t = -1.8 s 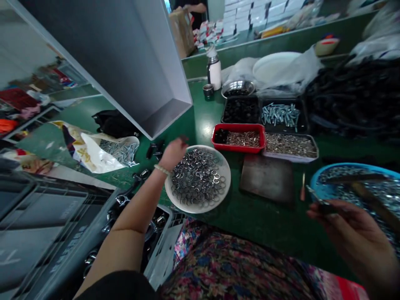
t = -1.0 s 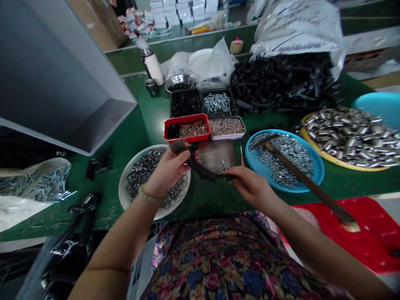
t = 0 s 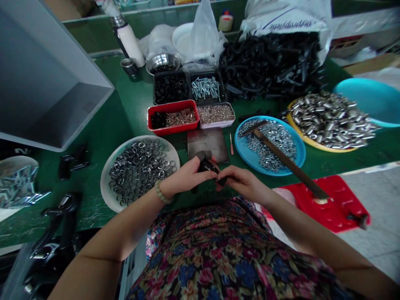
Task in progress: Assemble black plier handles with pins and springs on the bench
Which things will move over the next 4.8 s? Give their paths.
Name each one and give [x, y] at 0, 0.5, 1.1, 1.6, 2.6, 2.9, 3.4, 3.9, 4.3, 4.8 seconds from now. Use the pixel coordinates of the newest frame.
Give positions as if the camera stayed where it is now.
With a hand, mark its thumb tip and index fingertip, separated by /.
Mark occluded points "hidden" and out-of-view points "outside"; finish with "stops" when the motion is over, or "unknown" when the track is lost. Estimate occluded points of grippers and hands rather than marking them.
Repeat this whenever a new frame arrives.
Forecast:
wooden-handled hammer: [284, 160] [284, 160] hidden hidden [252, 136] [250, 139] [253, 141] [286, 146] stops
black handle body: [205, 165] [204, 163] [195, 143] [202, 153] [204, 149] [205, 149] [205, 149] [199, 136] [201, 139] [205, 150]
black knob with metal stem: [221, 178] [217, 169] [197, 145] [205, 154] [204, 155] [204, 155] [206, 153] [188, 126] hidden hidden
silver metal sleeve: hidden hidden hidden hidden hidden hidden hidden hidden [251, 131] [222, 136]
left hand: [217, 174]/[215, 161] [218, 169]/[211, 153] [198, 147]/[197, 137] [204, 157]/[207, 149] [204, 156]/[202, 141] [204, 156]/[201, 141] [204, 154]/[206, 145] [200, 123]/[201, 123] [211, 139]/[202, 130] [202, 132]/[201, 134]
right hand: [224, 181]/[218, 179] [218, 171]/[219, 161] [183, 117]/[183, 117] [185, 111]/[184, 111] [237, 137]/[239, 130] [246, 140]/[245, 133] [245, 142]/[242, 133] [307, 125]/[316, 126] [257, 130]/[254, 126] [223, 138]/[225, 134]

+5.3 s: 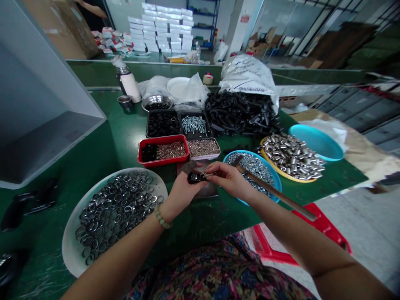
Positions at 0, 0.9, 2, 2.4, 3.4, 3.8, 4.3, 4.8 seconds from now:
wooden-handled hammer: [269, 187] [269, 187] [269, 187] [269, 187] [269, 187] [269, 187] [269, 187] [253, 179]
black handle body: [194, 178] [188, 172] [198, 198] [198, 208] [188, 194] [188, 194] [194, 192] [197, 190]
silver metal sleeve: [204, 176] [193, 164] [203, 175] [204, 179] [202, 185] stops
black lever handle: hidden hidden [229, 200] [230, 209] [186, 179] [186, 179] [195, 179] [197, 177]
left hand: [207, 180]/[201, 165] [197, 169]/[192, 170] [206, 181]/[199, 187] [206, 186]/[199, 193] [167, 146]/[167, 147] [168, 143]/[168, 142] [190, 175]/[193, 174] [193, 181]/[198, 177]

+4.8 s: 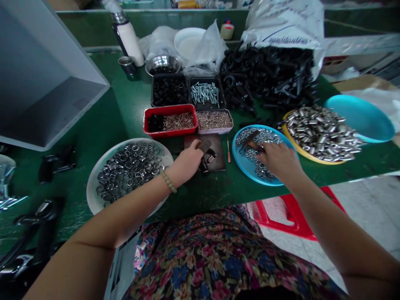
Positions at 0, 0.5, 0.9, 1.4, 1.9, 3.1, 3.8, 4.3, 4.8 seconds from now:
wooden-handled hammer: [269, 157] [246, 162] [218, 161] [256, 142] hidden [268, 156] stops
black handle body: [204, 164] [204, 164] [203, 164] [204, 148] [197, 160] [196, 162] [199, 160] stops
silver metal sleeve: [211, 158] [211, 158] [209, 160] [214, 142] [204, 147] stops
black lever handle: [205, 152] [203, 152] [196, 155] [209, 162] [211, 165] [211, 166] [207, 168] [209, 167] [212, 167]
left hand: [201, 155]/[206, 151] [198, 168]/[201, 159] [197, 165]/[196, 147] [203, 155]/[201, 160] [210, 113]/[209, 116] [197, 148]/[199, 149] [200, 156]/[199, 158] [201, 164]/[200, 163] [202, 165]/[200, 167]
right hand: [256, 153]/[258, 147] [237, 163]/[229, 153] [223, 164]/[216, 155] [237, 132]/[236, 127] [216, 118]/[216, 116] [207, 143]/[206, 142] [209, 145]/[208, 146] [210, 142]/[209, 143] [209, 146]/[206, 146]

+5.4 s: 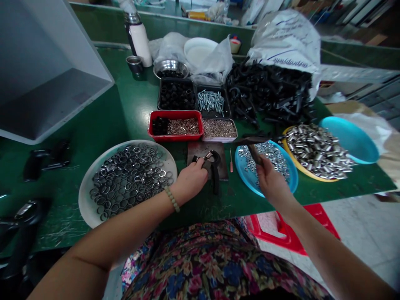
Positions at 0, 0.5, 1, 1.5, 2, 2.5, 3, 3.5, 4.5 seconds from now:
wooden-handled hammer: [258, 160] [234, 156] [251, 167] [254, 165] [254, 169] [251, 168] [251, 169] [241, 172] [261, 148]
left hand: [206, 174]/[204, 173] [205, 174]/[204, 175] [205, 144]/[198, 141] [214, 124]/[213, 124] [217, 123]/[214, 124] [212, 151]/[214, 151] [212, 163]/[207, 163] [208, 173]/[205, 163] [165, 119]/[168, 123]
right hand: [256, 165]/[255, 154] [238, 165]/[233, 150] [238, 174]/[232, 155] [252, 172]/[249, 157] [251, 174]/[249, 161] [249, 174]/[245, 164] [249, 177]/[245, 166] [241, 180]/[238, 163] [235, 170]/[241, 169]

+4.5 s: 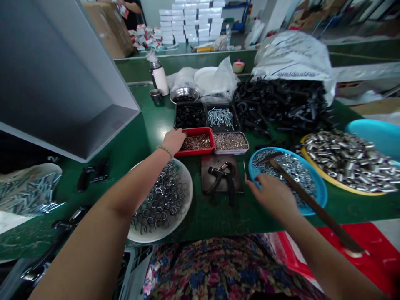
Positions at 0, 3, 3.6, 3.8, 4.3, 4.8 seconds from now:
black round knob: hidden hidden [184, 111] [203, 138] [212, 162] [220, 191]
silver bolt: hidden hidden [222, 118] [211, 134] [219, 166] [213, 178]
right hand: [249, 182]/[255, 182] [227, 133]/[226, 134] [220, 120]/[221, 121] [214, 133]/[215, 131] [216, 168]/[214, 166] [222, 185]/[220, 182]

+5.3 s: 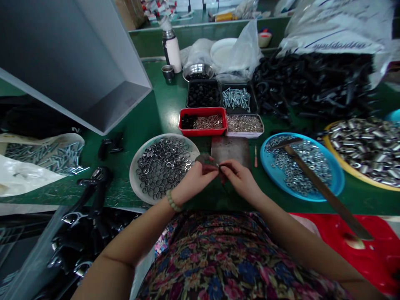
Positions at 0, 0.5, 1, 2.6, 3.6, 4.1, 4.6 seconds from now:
black round knob: [221, 170] [228, 178] [321, 170] [266, 172] [246, 167] [252, 167] [251, 181]
silver bolt: [218, 166] [222, 167] [318, 156] hidden [243, 157] [249, 158] [247, 173]
black handle body: hidden hidden hidden [107, 140] [216, 145] [229, 155] [237, 166]
left hand: [214, 170]/[214, 160] [203, 155]/[201, 155] [279, 162]/[279, 162] [255, 166]/[255, 183] [220, 146]/[216, 138] [236, 155]/[227, 143] [247, 172]/[242, 161]
right hand: [223, 169]/[221, 167] [231, 179]/[224, 175] [318, 174]/[321, 166] [267, 173]/[265, 166] [253, 172]/[241, 163] [262, 176]/[247, 167] [254, 187]/[246, 180]

